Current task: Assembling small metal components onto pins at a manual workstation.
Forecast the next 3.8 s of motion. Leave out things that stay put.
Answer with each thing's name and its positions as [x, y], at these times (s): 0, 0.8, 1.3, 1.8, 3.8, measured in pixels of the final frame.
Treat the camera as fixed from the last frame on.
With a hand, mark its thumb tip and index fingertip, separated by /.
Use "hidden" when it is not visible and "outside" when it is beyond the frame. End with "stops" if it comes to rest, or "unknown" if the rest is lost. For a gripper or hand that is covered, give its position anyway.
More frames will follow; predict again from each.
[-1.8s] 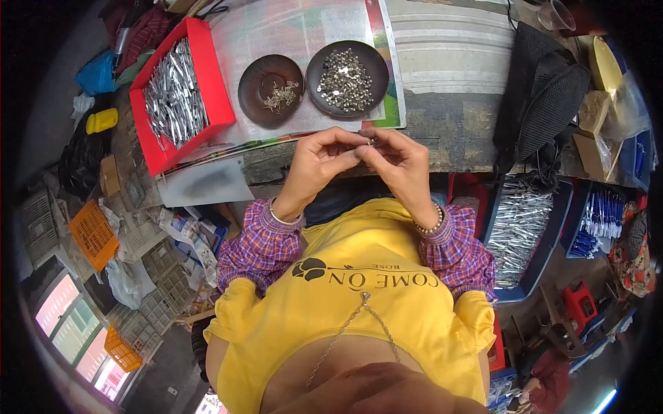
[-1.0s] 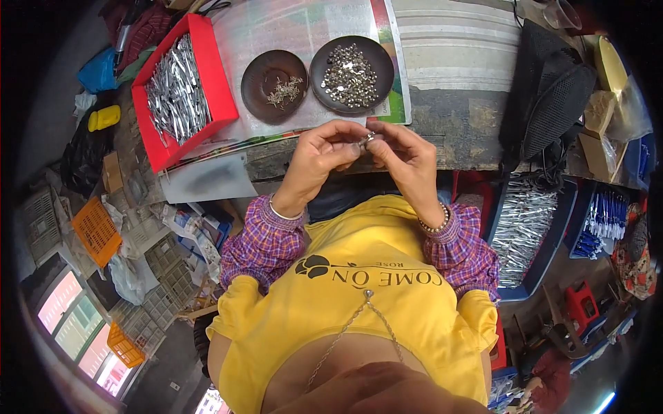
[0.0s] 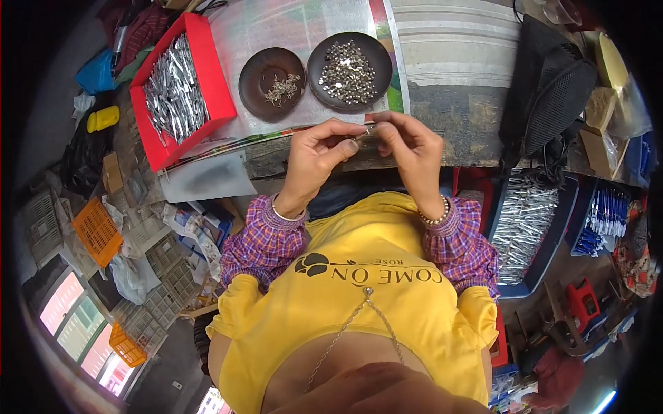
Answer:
slim silver metal pin: [364, 134] [218, 165] [213, 182] [270, 169] hidden
left hand: [357, 145]/[361, 130] [218, 164]/[219, 160] [215, 182]/[211, 185] [256, 163]/[258, 162] [375, 168]/[382, 166]
right hand: [376, 132]/[377, 122] [361, 152]/[362, 153] [338, 170]/[339, 168] [318, 180]/[316, 162] [529, 262]/[533, 256]

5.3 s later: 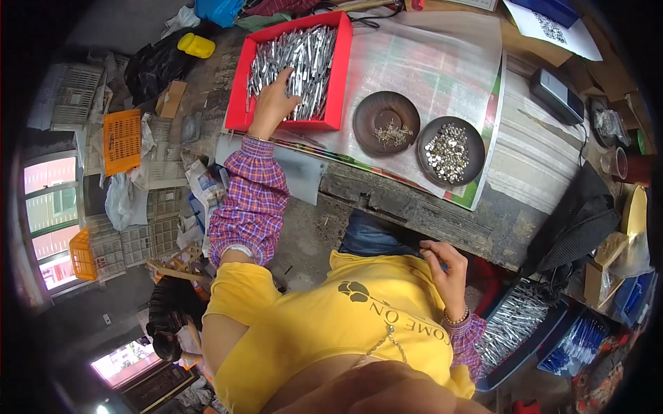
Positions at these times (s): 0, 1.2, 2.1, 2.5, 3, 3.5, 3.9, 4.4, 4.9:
slim silver metal pin: hidden [327, 122] [433, 223] [432, 223] [437, 223] [440, 213] [437, 213] [434, 216] [431, 221]
left hand: [298, 96]/[290, 66] [298, 115]/[306, 84] [386, 135]/[393, 125] [385, 129]/[387, 123] [395, 148]/[395, 144] [426, 200]/[433, 198] [432, 204]/[435, 194] [430, 211]/[437, 193] [426, 213]/[427, 196]
right hand: [430, 252]/[427, 244] [431, 247]/[433, 227] [436, 234]/[429, 217] [437, 231]/[429, 214] [440, 226]/[433, 209] [443, 226]/[439, 208] [440, 228]/[438, 210] [437, 232]/[433, 215] [433, 234]/[430, 216]

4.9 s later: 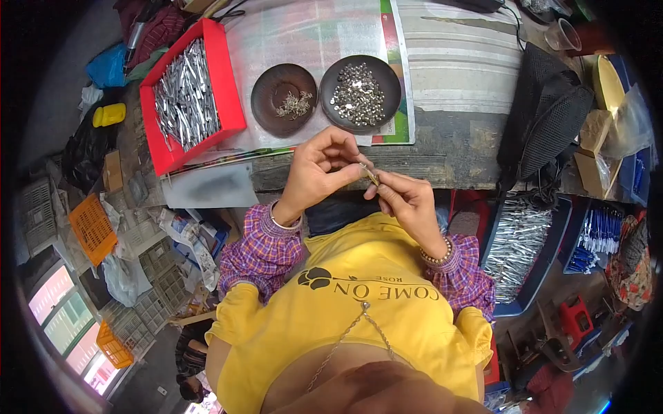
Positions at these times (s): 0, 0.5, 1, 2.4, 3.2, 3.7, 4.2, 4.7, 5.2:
slim silver metal pin: [371, 175] [365, 171] [333, 148] [364, 158] [365, 158] [365, 159] [370, 157] [366, 165] [229, 180]
left hand: [360, 169]/[352, 151] [355, 164]/[358, 155] [332, 150]/[330, 143] [356, 168]/[364, 154] [358, 164]/[366, 153] [361, 167]/[367, 155] [363, 166]/[370, 154] [357, 171]/[364, 159] [229, 176]/[229, 177]
right hand: [380, 187]/[369, 170] [378, 185]/[366, 169] [399, 132]/[388, 114] [375, 158]/[383, 147] [376, 159]/[374, 156] [385, 151]/[382, 142] [384, 153]/[382, 145] [380, 163]/[380, 167] [360, 168]/[360, 172]

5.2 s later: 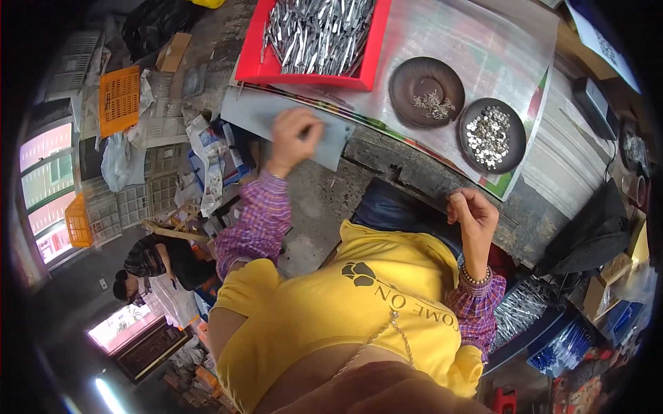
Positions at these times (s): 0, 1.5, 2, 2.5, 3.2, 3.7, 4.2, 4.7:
slim silver metal pin: [314, 126] [442, 186] hidden hidden hidden hidden hidden hidden
slim silver metal pin: hidden hidden hidden hidden hidden hidden [297, 15] [484, 196]
left hand: [317, 123]/[316, 123] [438, 180]/[444, 169] [463, 202]/[466, 204] [465, 203]/[468, 205] [406, 117]/[414, 114] [331, 49]/[322, 25] [313, 27]/[306, 6] [461, 173]/[467, 165]
right hand: [456, 195]/[452, 197] [449, 204]/[454, 193] [523, 299]/[520, 286] [466, 359]/[465, 358] [542, 317]/[548, 307] [460, 232]/[460, 223] [462, 229]/[461, 221] [480, 203]/[482, 182]

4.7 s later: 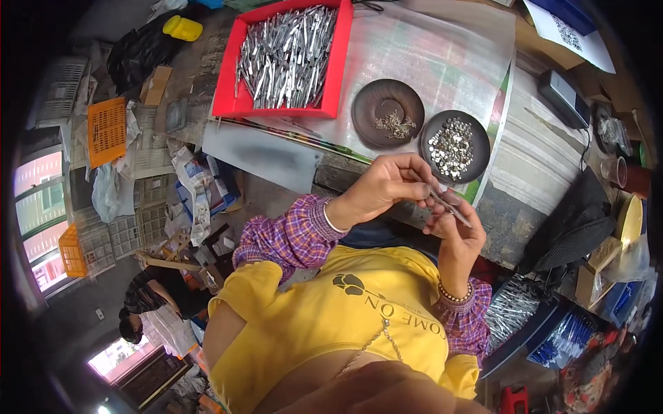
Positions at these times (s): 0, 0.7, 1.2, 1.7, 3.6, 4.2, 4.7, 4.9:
slim silver metal pin: [448, 206] [465, 229] [451, 212] [447, 209] [428, 204] [425, 213] stops
left hand: [422, 188]/[427, 179] [387, 125]/[394, 115] [383, 121]/[386, 114] [382, 119]/[384, 113] [422, 198]/[424, 182] stops
right hand: [444, 214]/[446, 193] [487, 218]/[466, 214] [456, 215]/[443, 202] [448, 214]/[437, 202] [426, 220]/[430, 199] [424, 228]/[417, 209] stops

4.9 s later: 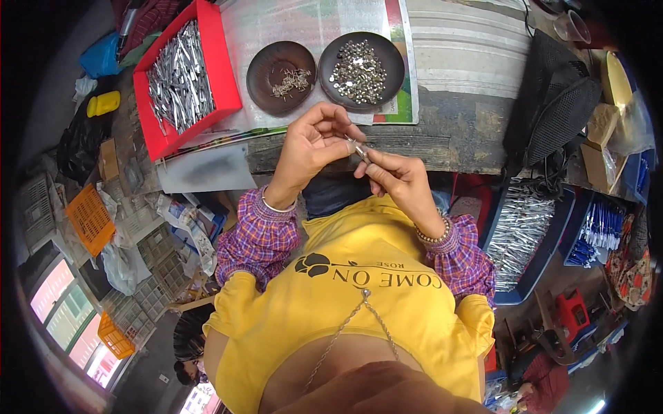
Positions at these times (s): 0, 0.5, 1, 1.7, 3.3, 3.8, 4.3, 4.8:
slim silver metal pin: [359, 151] [358, 147] [318, 120] [342, 123] [369, 137] stops
left hand: [352, 144]/[346, 121] [348, 140]/[354, 134] [314, 124]/[315, 114] [336, 133]/[337, 117] [364, 147]/[370, 133] stops
right hand: [369, 168]/[359, 150] [367, 166]/[358, 149] [392, 117]/[381, 93] [396, 111]/[385, 99] [377, 138]/[378, 138] [381, 134]/[372, 140] [376, 138]/[374, 135] [390, 128]/[389, 119]

